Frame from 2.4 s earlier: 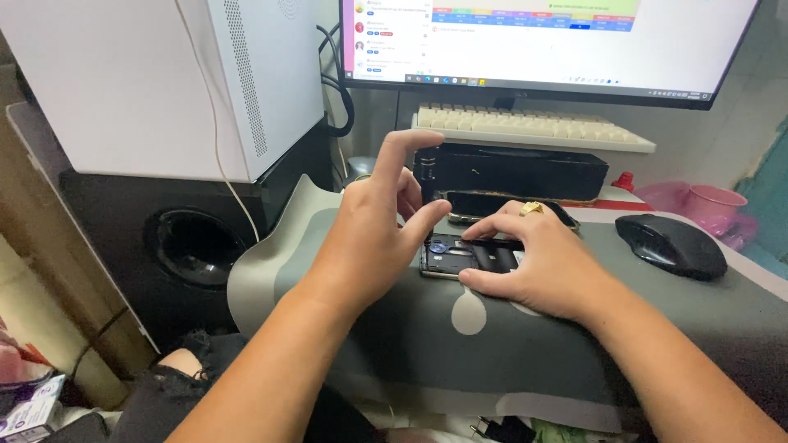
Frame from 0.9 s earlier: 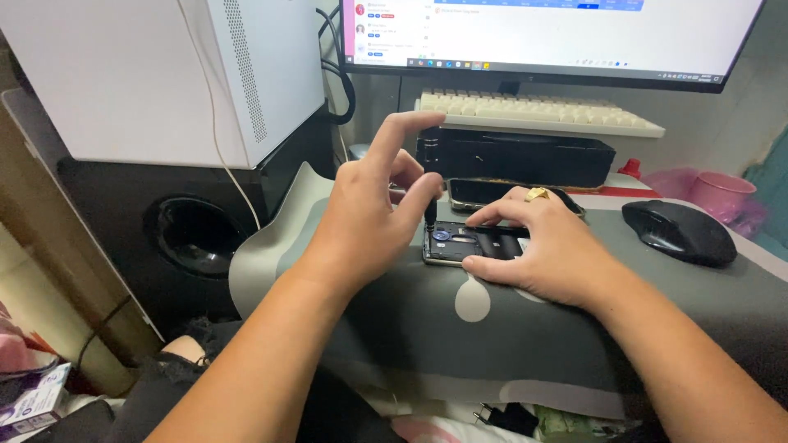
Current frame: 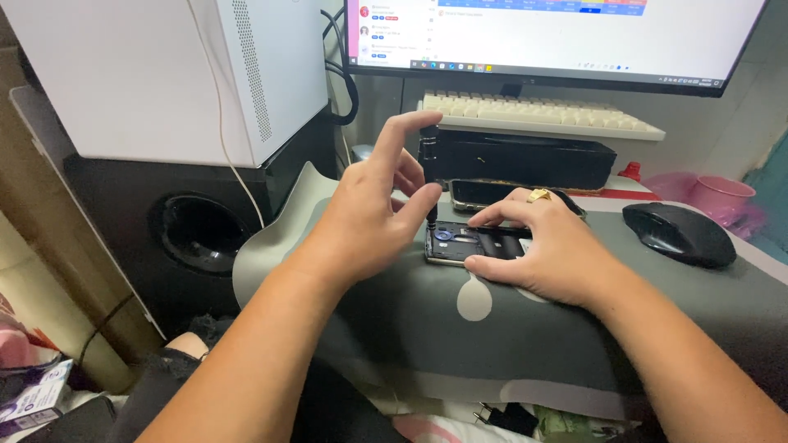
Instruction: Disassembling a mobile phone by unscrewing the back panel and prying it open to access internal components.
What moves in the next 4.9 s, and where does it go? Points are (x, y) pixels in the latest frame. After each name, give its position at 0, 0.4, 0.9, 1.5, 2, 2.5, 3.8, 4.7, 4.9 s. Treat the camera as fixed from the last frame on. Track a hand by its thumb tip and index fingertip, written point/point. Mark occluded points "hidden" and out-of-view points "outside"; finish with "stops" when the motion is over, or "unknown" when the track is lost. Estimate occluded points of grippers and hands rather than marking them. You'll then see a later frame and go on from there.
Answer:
black precision screwdriver: (430, 172) (397, 158) (374, 161) (360, 159) (348, 149) (360, 149) (424, 172) (415, 170) (416, 171)
phone with back cover off: (492, 245) (492, 244) (491, 244) (493, 246) (528, 275) (497, 264) (498, 257) stops
left hand: (434, 191)/(440, 123) (410, 168)/(379, 99) (386, 167)/(375, 160) (372, 166)/(361, 151) (358, 149)/(347, 144) (368, 152)/(360, 139) (426, 187)/(432, 116) (416, 168)/(418, 115) (420, 171)/(418, 115)
right hand: (469, 265)/(467, 231) (468, 263)/(467, 232) (469, 265)/(467, 230) (463, 265)/(486, 227) (492, 253)/(477, 219) (505, 247)/(555, 246) (497, 263)/(492, 238) stops

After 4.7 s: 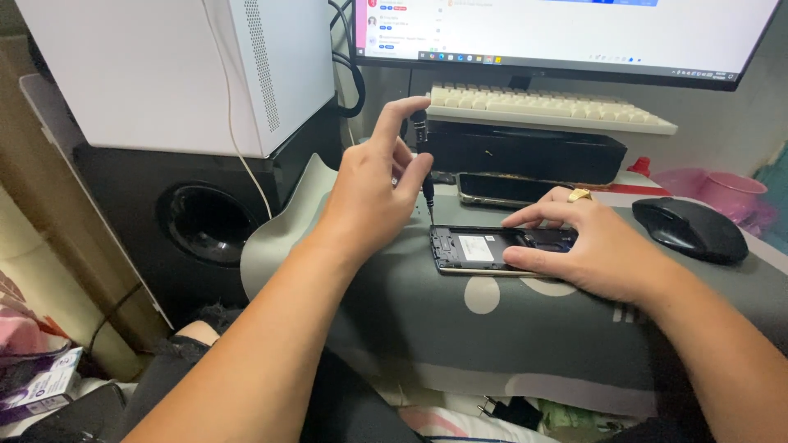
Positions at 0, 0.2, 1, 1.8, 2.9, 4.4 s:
black precision screwdriver: (425, 162) (426, 163) (424, 162) (400, 154) (439, 174) (444, 174)
left hand: (426, 160)/(429, 106) (430, 163)/(429, 106) (429, 174)/(427, 103) (410, 166)/(404, 152) (444, 189)/(440, 113) (438, 175)/(451, 111)

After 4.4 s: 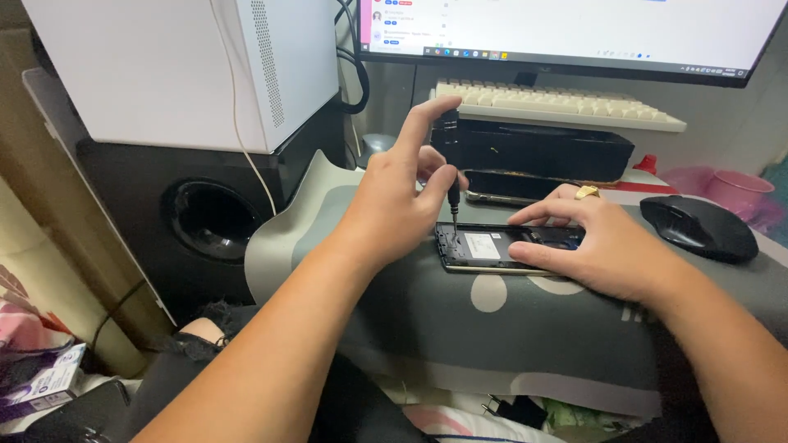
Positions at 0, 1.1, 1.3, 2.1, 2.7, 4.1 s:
black precision screwdriver: (452, 170) (418, 147) (430, 157) (442, 170) (413, 148) (398, 166)
left hand: (446, 172)/(459, 106) (431, 159)/(426, 125) (442, 167)/(426, 125) (449, 180)/(442, 105) (427, 155)/(414, 136) (410, 173)/(377, 101)
right hand: (512, 251)/(508, 232) (513, 258)/(505, 229) (514, 268)/(499, 229) stops

